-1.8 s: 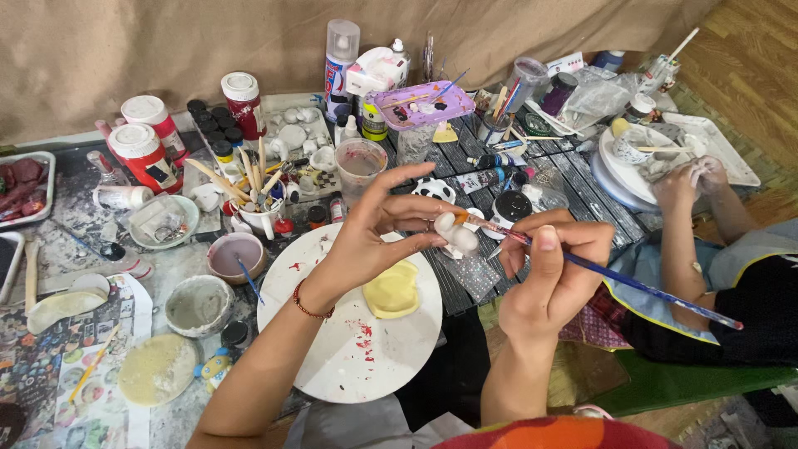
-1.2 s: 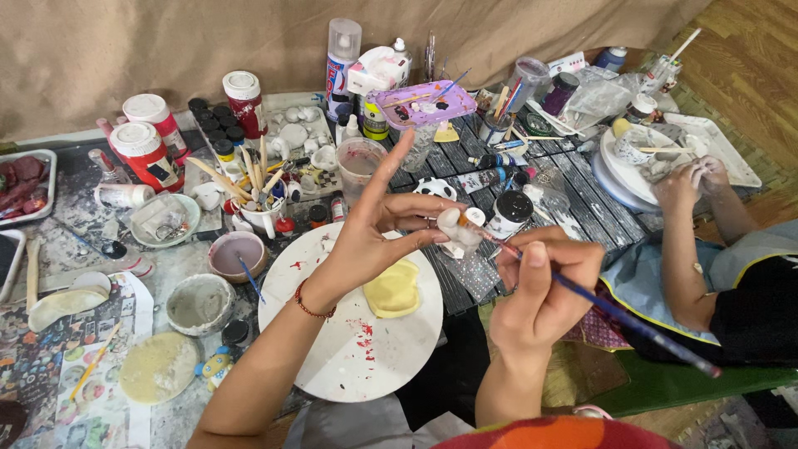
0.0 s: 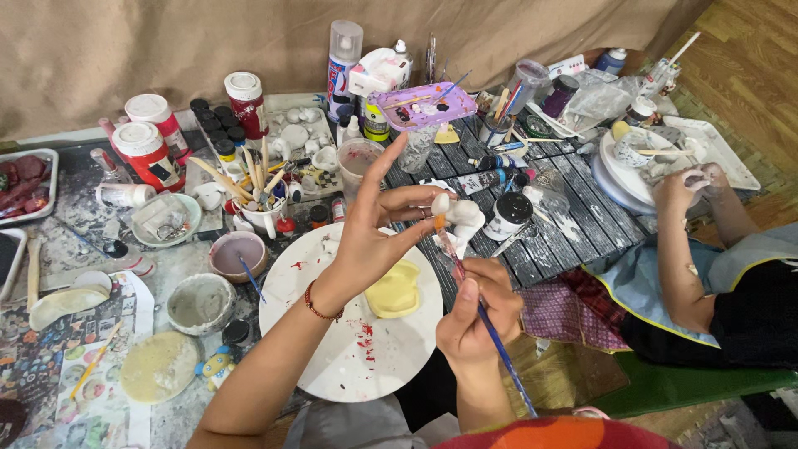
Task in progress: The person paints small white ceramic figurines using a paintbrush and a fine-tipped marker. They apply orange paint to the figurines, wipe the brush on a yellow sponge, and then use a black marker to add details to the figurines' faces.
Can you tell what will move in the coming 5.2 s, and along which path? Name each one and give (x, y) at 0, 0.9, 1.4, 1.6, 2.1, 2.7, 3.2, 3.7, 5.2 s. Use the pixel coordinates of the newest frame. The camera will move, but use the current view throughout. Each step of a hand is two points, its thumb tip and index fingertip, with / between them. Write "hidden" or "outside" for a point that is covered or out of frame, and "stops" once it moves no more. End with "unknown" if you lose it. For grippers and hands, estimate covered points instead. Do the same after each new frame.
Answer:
white clay figurine: (456, 215) (451, 214) (448, 219) (455, 224) (463, 227) (464, 240) (467, 235) (435, 260) (354, 192)
blue paintbrush with orange bristles: (484, 314) (498, 320) (522, 333) (505, 328) (539, 319) (564, 295) (582, 307) (495, 283) (417, 139)
left hand: (437, 227)/(399, 137) (434, 227)/(412, 155) (437, 234)/(424, 157) (438, 235)/(431, 180) (441, 238)/(450, 205) (445, 248)/(424, 168) (448, 249)/(440, 158) (425, 268)/(438, 184) (358, 181)/(345, 189)
right hand: (468, 281)/(478, 281) (484, 299)/(497, 298) (516, 315)/(517, 307) (503, 326)/(508, 305) (510, 284)/(511, 272) (530, 261)/(527, 253) (576, 288)/(568, 273) (454, 272)/(480, 277) (398, 127)/(407, 135)

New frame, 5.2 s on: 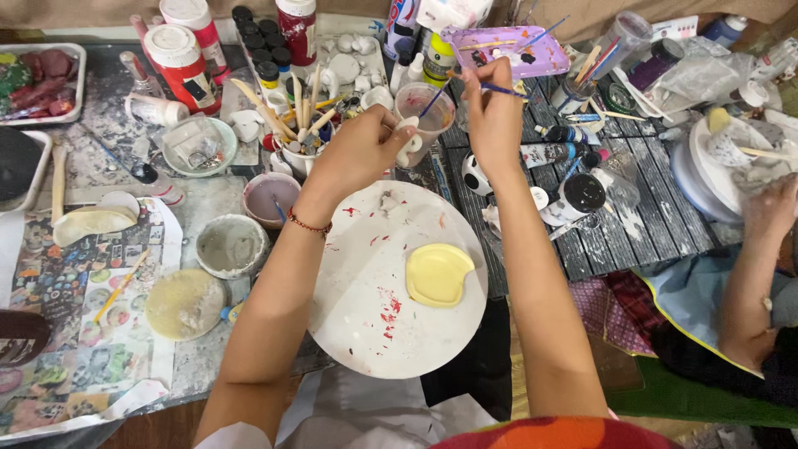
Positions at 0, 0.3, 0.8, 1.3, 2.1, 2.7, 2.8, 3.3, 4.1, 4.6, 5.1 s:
white clay figurine: (408, 141) (394, 118) (404, 123) (450, 147) (489, 202) (486, 202) (486, 205) (488, 209) (411, 234) (380, 244) (378, 239)
blue paintbrush with orange bristles: (490, 87) (491, 104) (477, 114) (565, 177) (564, 314) (541, 317) (569, 302) (531, 308) (499, 265) (442, 215) (427, 198)
left hand: (415, 129)/(396, 135) (403, 123)/(395, 112) (406, 113)/(408, 117) (434, 135)/(457, 146) (472, 189)/(492, 186) (472, 193)/(491, 191) (473, 196)/(492, 192) (475, 199)/(496, 189) (404, 215)/(391, 214) (380, 226)/(376, 222) (394, 224)/(388, 216)
right hand: (471, 68)/(479, 80) (486, 86)/(484, 102) (456, 105)/(463, 116) (570, 157)/(544, 165) (521, 273)/(523, 262) (509, 279)/(513, 266) (533, 260)/(537, 249) (510, 280)/(511, 272) (473, 255)/(487, 255) (434, 216)/(435, 229) (448, 259)/(451, 247)

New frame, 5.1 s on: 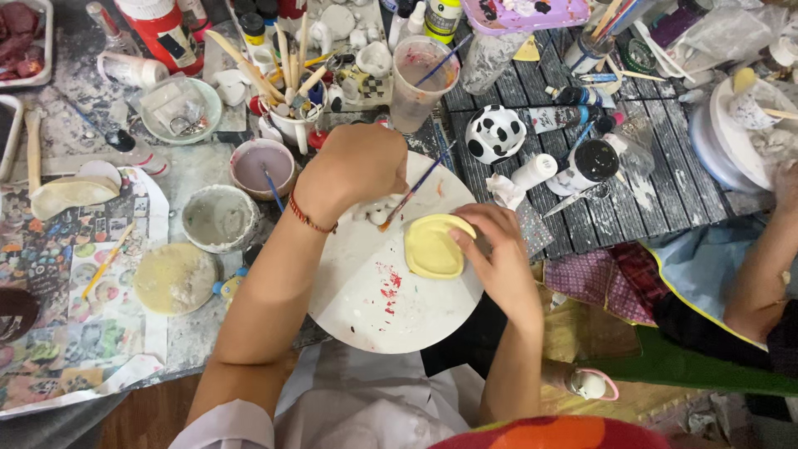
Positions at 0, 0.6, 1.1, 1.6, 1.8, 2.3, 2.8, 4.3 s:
yellow clay dish: (438, 246) (494, 265) (522, 281) (550, 216) (548, 216) (518, 134) (515, 124) (532, 181)
crumpled white tissue: (505, 191) (505, 191) (505, 191) (505, 191) (505, 191) (505, 191) (523, 192) (557, 179)
left hand: (396, 192)/(390, 184) (490, 278)/(491, 244) (496, 306)/(501, 257) (523, 249)/(503, 192) (518, 245)/(500, 192) (496, 133)/(475, 116) (482, 98)/(499, 97) (535, 172)/(527, 131)
right hand: (454, 230)/(457, 218) (509, 255)/(524, 239) (551, 315)/(580, 281) (509, 278)/(526, 242) (482, 273)/(499, 244) (539, 207)/(553, 215) (511, 187)/(520, 181) (527, 175)/(546, 154)

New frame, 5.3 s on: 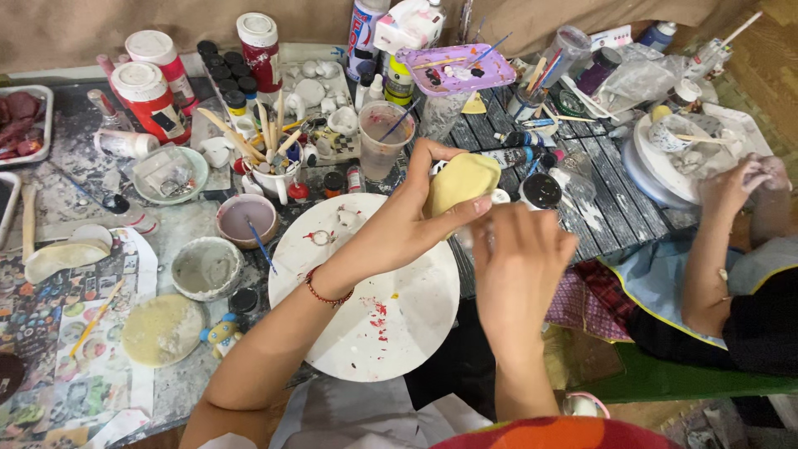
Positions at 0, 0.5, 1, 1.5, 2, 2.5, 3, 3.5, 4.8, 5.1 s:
yellow clay dish: (463, 187) (461, 192) (462, 202) (468, 220) (481, 254) (478, 277) (441, 197) (438, 232) (483, 290) (450, 304)
crumpled white tissue: (471, 233) (468, 218) (514, 239) (545, 255) (563, 289) (572, 300) (524, 269) (477, 220) (458, 225) (458, 225)
left hand: (485, 203)/(463, 159) (471, 190)/(462, 163) (465, 192)/(460, 173) (459, 182)/(481, 181) (482, 253)/(499, 228) (481, 241)/(482, 255) (443, 145)/(477, 204) (451, 196)/(453, 210) (415, 276)/(438, 260) (396, 323)/(399, 300)
right hand: (473, 222)/(485, 211) (477, 208)/(490, 204) (529, 241)/(526, 225) (548, 267)/(567, 261) (568, 318)/(582, 297) (572, 323)/(584, 316) (519, 283)/(554, 268) (469, 225)/(472, 212) (504, 281)/(503, 275) (471, 290)/(474, 282)

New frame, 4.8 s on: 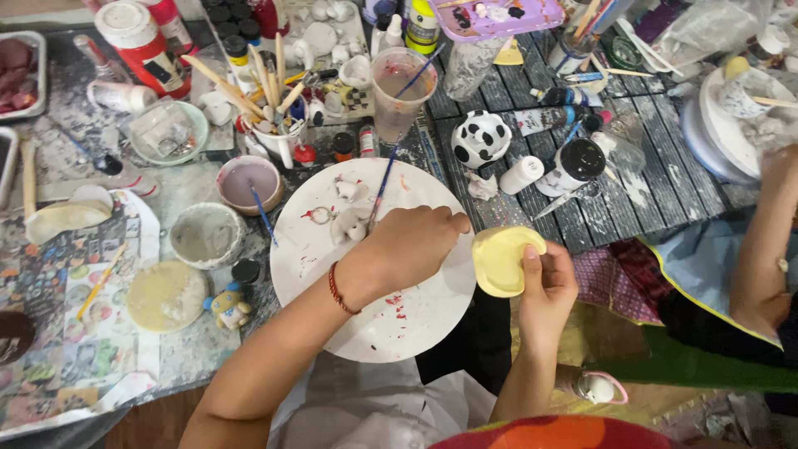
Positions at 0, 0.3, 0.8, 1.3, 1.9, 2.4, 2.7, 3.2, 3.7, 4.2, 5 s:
yellow clay dish: (505, 261) (468, 273) (392, 291) (363, 286) (343, 286) (344, 285) (355, 284) (353, 283) (364, 286) (377, 295) (379, 297)
left hand: (432, 243)/(459, 227) (409, 292)/(414, 268) (368, 341)/(362, 260) (357, 332)/(321, 245) (347, 325)/(313, 252) (349, 314)/(324, 280) (365, 321)/(331, 245) (364, 322)/(332, 244) (377, 325)/(347, 247) (386, 332)/(367, 255) (353, 274)/(350, 250)
right hand: (530, 252)/(528, 245) (492, 260)/(495, 252) (411, 270)/(415, 257) (376, 267)/(375, 250) (435, 253)/(429, 245) (448, 270)/(454, 266) (451, 266)/(453, 263) (442, 270)/(453, 287) (426, 281)/(439, 297) (413, 284)/(427, 292) (456, 186)/(456, 189)

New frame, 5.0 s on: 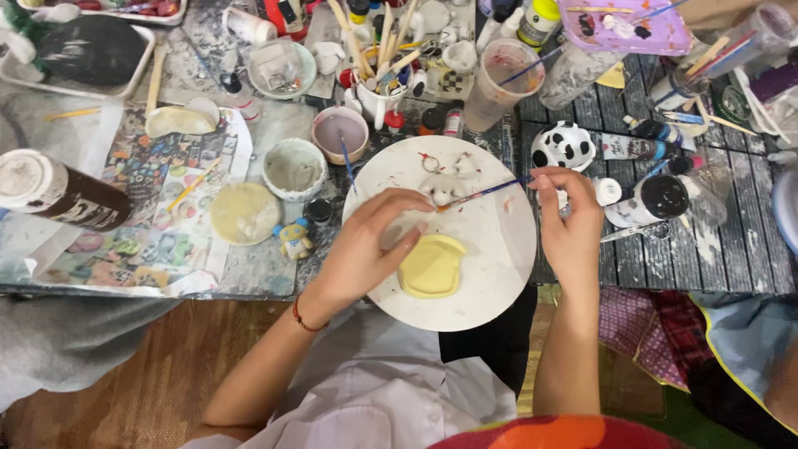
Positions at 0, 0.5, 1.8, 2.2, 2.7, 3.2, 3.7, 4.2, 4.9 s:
tiny white figurine with black markings: hidden hidden (617, 20) (618, 18) (630, 1) (599, 126) (575, 204) (543, 240) (519, 252)
left hand: (422, 234)/(426, 210) (424, 191)/(409, 186) (544, 66)/(562, 35) (531, 50)/(557, 25) (527, 55)/(553, 33) (540, 127)/(573, 86) (524, 206)/(550, 158) (517, 264)/(534, 204) (499, 263)/(520, 225)
right hand: (540, 179)/(538, 182) (553, 197)/(551, 201) (626, 27)/(639, 23) (623, 30)/(621, 0) (634, 13)/outside (589, 144)/(610, 108) (563, 216)/(581, 180) (541, 251)/(563, 225) (516, 266)/(543, 239)

